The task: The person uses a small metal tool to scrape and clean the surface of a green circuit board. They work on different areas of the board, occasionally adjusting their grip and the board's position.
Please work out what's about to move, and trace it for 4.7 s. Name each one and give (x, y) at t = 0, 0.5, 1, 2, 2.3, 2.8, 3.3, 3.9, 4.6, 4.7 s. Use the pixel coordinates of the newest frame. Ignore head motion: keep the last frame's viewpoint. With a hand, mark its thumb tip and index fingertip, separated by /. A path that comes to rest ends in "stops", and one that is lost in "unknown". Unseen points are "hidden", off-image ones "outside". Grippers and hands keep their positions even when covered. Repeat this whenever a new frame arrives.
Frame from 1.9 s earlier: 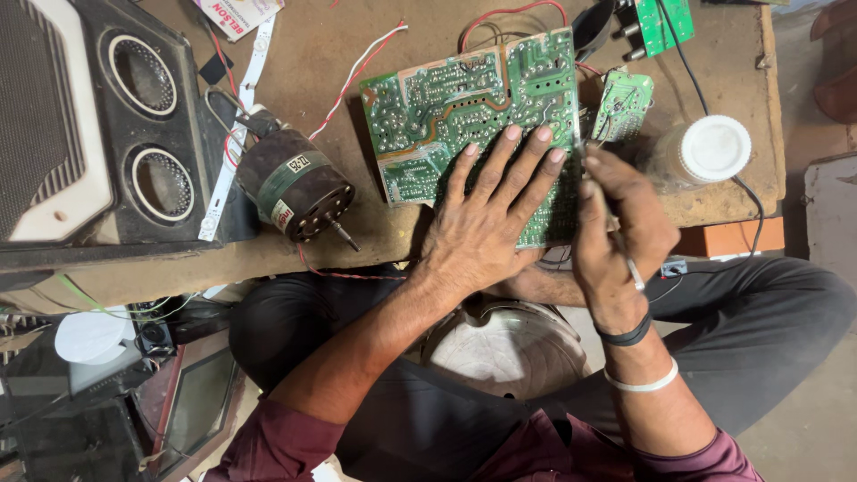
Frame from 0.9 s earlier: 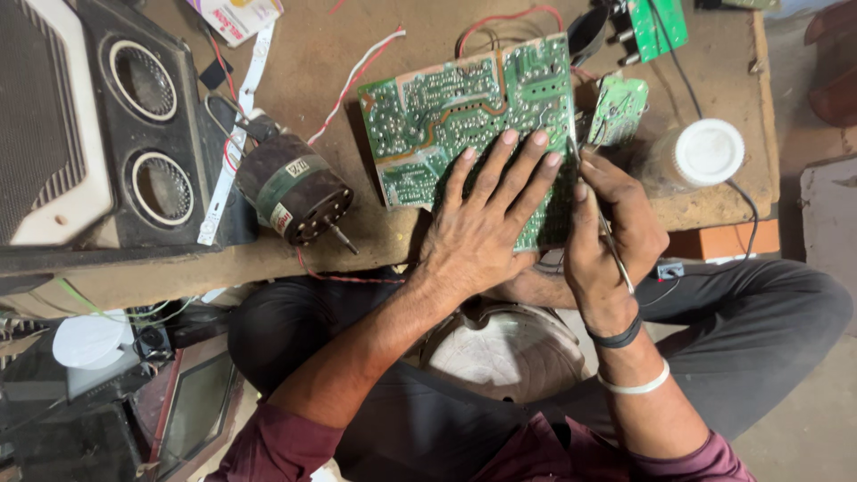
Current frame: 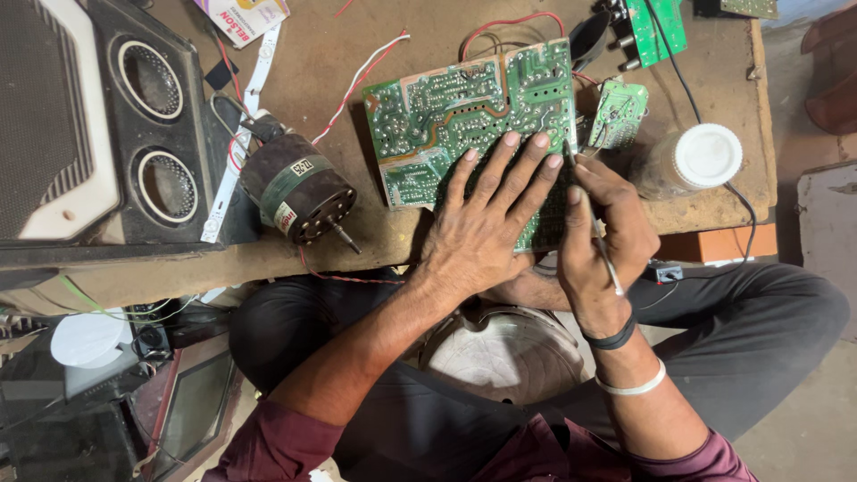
thin metal scraping tool: (593, 220) (599, 225) (607, 214) (603, 216) (597, 219) (596, 216) (607, 213) (619, 204) (607, 202) (614, 207)

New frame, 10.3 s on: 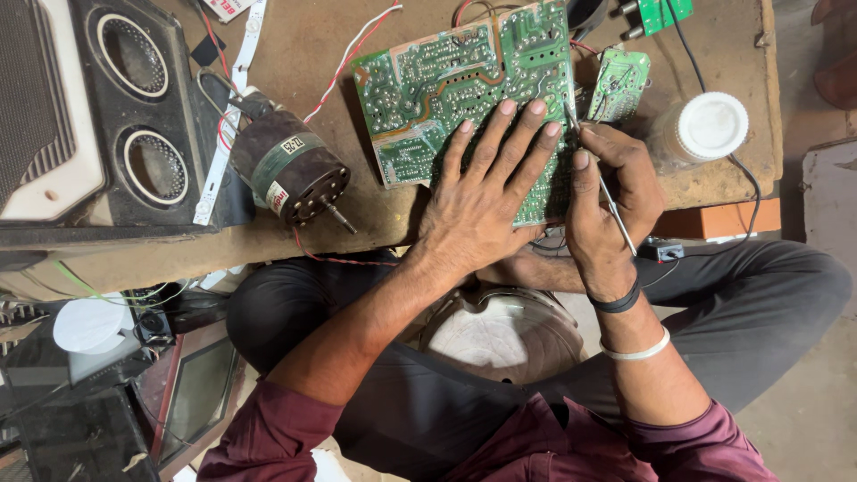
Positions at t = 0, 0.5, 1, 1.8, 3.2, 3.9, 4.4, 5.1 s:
thin metal scraping tool: (601, 181) (603, 179) (608, 182) (606, 186) (607, 178) (610, 177) (611, 164) (611, 170)
right hand: (582, 152)/(588, 139) (589, 151)/(592, 137) (588, 151)/(590, 137) (594, 153)/(595, 139) (592, 147)/(598, 135) (596, 142)/(600, 128) stops

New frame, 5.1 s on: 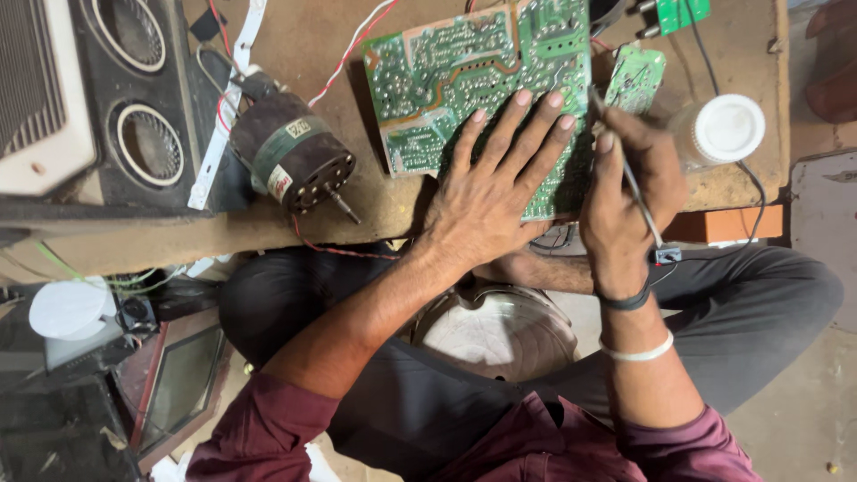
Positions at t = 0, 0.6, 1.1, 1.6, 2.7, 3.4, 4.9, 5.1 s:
thin metal scraping tool: (627, 166) (630, 136) (634, 147) (628, 157) (630, 139) (632, 149) (631, 145) (634, 142)
right hand: (611, 132)/(615, 118) (614, 103)/(616, 90) (617, 114)/(617, 104) (614, 123)/(612, 111) (614, 95)/(612, 85) (619, 109)/(618, 94) stops

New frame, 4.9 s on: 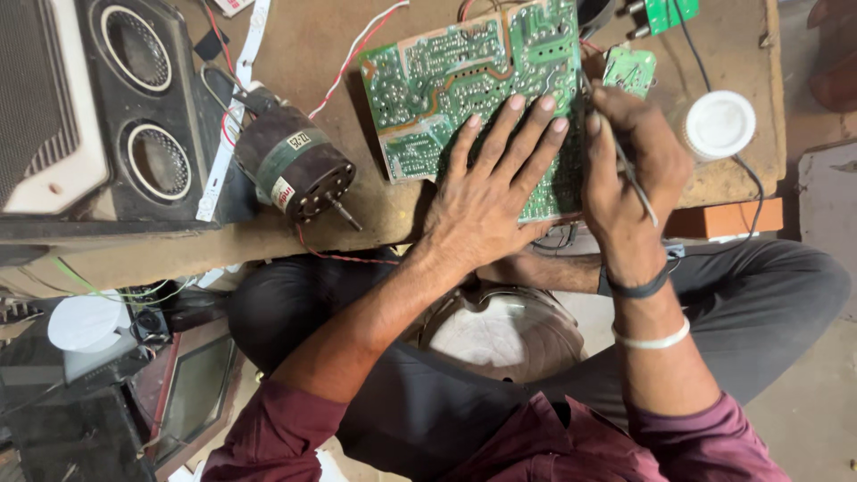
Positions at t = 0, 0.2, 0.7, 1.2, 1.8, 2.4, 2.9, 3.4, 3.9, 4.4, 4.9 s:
thin metal scraping tool: (619, 150) (621, 146) (617, 127) (620, 173) (625, 163) (611, 155) (612, 127) (608, 155) (606, 156) (614, 161) (631, 151)
left hand: (556, 225)/(560, 119) (554, 222)/(561, 117) (562, 221)/(559, 116) (553, 226)/(562, 118) (537, 232)/(550, 124) (537, 254)/(546, 151) (546, 247)/(545, 151) (553, 228)/(544, 147) (561, 223)/(560, 141) (566, 226)/(573, 151) (563, 224)/(573, 152)
right hand: (601, 116)/(602, 101) (601, 111)/(604, 105) (597, 94)/(599, 84) (599, 139)/(604, 126) (583, 127)/(594, 114) (568, 127)/(573, 134) (579, 81)/(579, 112) (562, 143)/(573, 106) (560, 168)/(575, 119) (574, 161)/(580, 118) (670, 144)/(613, 101)

